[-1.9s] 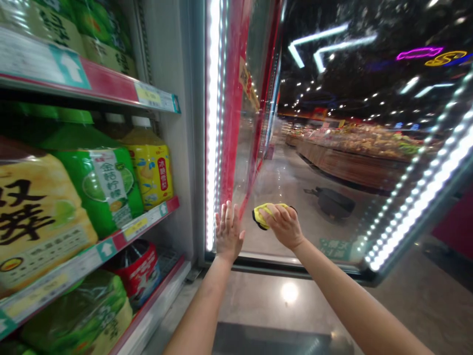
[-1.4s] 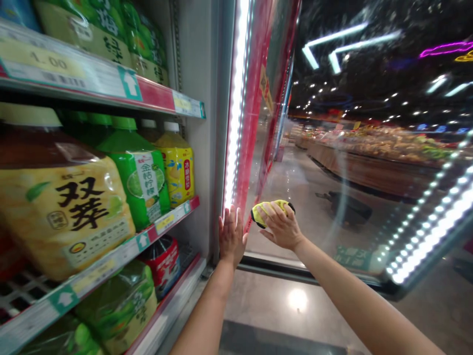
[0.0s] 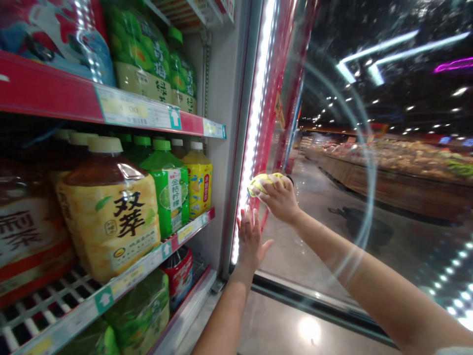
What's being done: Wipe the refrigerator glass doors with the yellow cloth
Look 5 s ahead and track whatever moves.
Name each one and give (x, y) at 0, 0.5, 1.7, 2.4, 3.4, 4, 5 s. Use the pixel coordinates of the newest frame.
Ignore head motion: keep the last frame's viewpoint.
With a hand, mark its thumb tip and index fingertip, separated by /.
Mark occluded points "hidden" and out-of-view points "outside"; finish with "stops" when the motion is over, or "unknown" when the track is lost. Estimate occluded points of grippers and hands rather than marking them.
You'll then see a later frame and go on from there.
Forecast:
yellow cloth with black backing: (268, 184) (284, 197) (374, 195) (376, 183) outside outside (441, 165)
glass refrigerator door with LED strips: (370, 118) (382, 116) (386, 88) (384, 88) (417, 80) (433, 54) (395, 52)
left hand: (270, 238)/(255, 210) (277, 239)/(273, 210) (302, 220)/(312, 195) (337, 213)/(362, 186) (379, 213)/(410, 186) (386, 197)/(421, 167) (353, 189)/(383, 154)
right hand: (260, 192)/(252, 187) (279, 205)/(264, 197) (362, 199)/(374, 180) (371, 191)/(374, 174) (454, 186)/(470, 170) outside (425, 174)/(418, 163)

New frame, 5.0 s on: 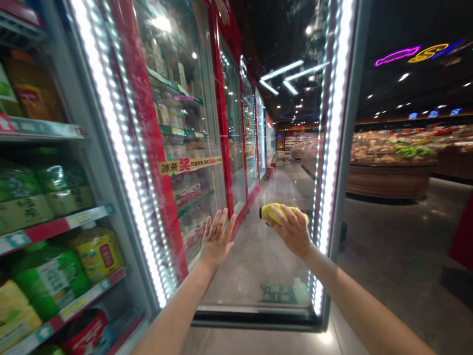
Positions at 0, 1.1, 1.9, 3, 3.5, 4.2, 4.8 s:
yellow cloth with black backing: (281, 214) (243, 202) (203, 219) (195, 207) (165, 199) (156, 215) (153, 180)
glass refrigerator door with LED strips: (233, 133) (233, 140) (235, 147) (229, 148) (228, 150) (231, 156) (231, 159)
left hand: (231, 240)/(234, 216) (191, 240)/(195, 221) (178, 252)/(183, 231) (173, 255)/(182, 234) (176, 254)/(185, 233) (181, 255)/(193, 238) (182, 253)/(192, 237)
right hand: (274, 222)/(263, 216) (240, 207)/(232, 199) (195, 227)/(183, 220) (186, 216)/(174, 209) (157, 211)/(149, 206) (146, 230)/(145, 232) (140, 191)/(136, 183)

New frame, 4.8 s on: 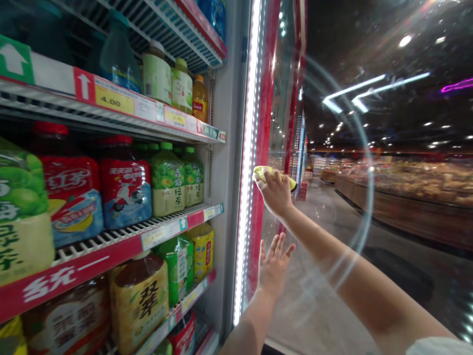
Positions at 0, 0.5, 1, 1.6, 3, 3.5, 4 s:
yellow cloth with black backing: (273, 178) (270, 203) (267, 211) (303, 195) (394, 206) (409, 210) (466, 225)
glass refrigerator door with LED strips: (358, 168) (348, 167) (346, 165) (344, 162) (353, 159) stops
right hand: (261, 188)/(253, 179) (258, 206)/(250, 200) (259, 213)/(250, 203) (295, 204)/(289, 192) (380, 212)/(385, 192) (400, 209)/(402, 190) (471, 219)/(468, 203)

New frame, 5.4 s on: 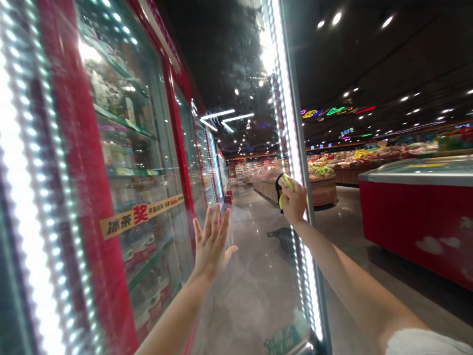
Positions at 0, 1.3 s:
yellow cloth with black backing: (285, 189) (236, 204)
glass refrigerator door with LED strips: (211, 187) (202, 203)
left hand: (233, 244)/(228, 211) (194, 268)/(188, 231)
right hand: (282, 188)/(275, 181) (232, 206)/(222, 199)

